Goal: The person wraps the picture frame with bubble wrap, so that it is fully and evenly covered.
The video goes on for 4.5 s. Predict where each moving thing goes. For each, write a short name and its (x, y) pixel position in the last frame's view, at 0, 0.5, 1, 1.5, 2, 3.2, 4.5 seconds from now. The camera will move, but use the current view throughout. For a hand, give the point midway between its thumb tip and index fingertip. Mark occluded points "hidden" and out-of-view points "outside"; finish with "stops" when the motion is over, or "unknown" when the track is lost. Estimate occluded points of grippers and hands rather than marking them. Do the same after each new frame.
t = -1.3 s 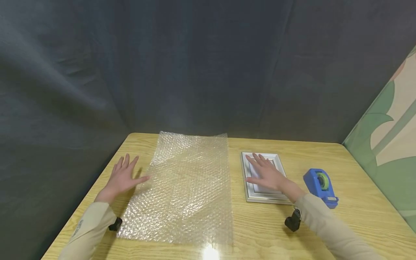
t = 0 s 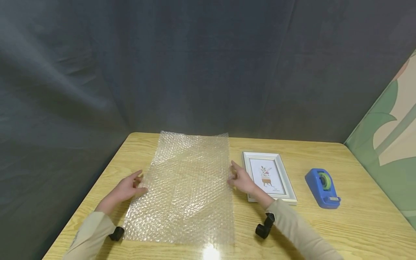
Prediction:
left hand: (150, 179) (150, 183) (157, 173) (151, 177) (144, 186) (134, 174) (253, 182)
right hand: (235, 171) (233, 169) (240, 176) (242, 175) (245, 168) (236, 178) (284, 169)

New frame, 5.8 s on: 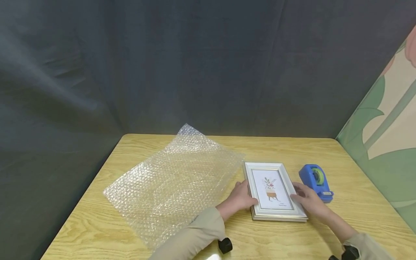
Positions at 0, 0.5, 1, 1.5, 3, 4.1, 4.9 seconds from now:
white picture frame: (272, 190) (273, 178) (243, 167) (205, 164) (182, 175) stops
left hand: (259, 192) (257, 178) (227, 167) (189, 167) (168, 178) (168, 188) (167, 174)
right hand: (296, 190) (298, 180) (268, 169) (230, 166) (203, 180) (203, 186) (192, 229)

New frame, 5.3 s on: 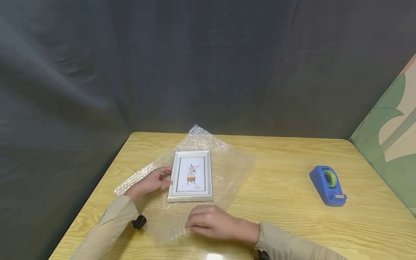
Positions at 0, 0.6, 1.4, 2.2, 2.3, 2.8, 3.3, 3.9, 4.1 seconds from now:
clear bubble wrap sheet: (188, 183) (188, 178) (190, 177) (191, 176) (191, 176) (191, 176) (195, 179) stops
left hand: (178, 175) (177, 173) (170, 160) (180, 171) (181, 172) (181, 172) (186, 175) stops
right hand: (193, 230) (190, 196) (198, 167) (199, 171) (200, 172) (207, 170) (216, 179) (222, 151) (222, 144)

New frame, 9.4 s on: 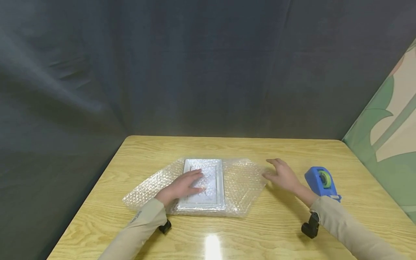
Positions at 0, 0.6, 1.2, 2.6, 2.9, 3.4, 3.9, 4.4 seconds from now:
right hand: (269, 167) (272, 170) (263, 174) (212, 178) (210, 180) stops

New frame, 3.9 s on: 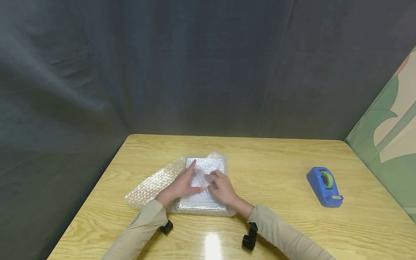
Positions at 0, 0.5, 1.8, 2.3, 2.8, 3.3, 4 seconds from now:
left hand: (204, 174) (207, 179) (207, 180) (207, 179) (207, 179) (197, 176) (144, 186)
right hand: (212, 181) (212, 181) (221, 173) (214, 176) stops

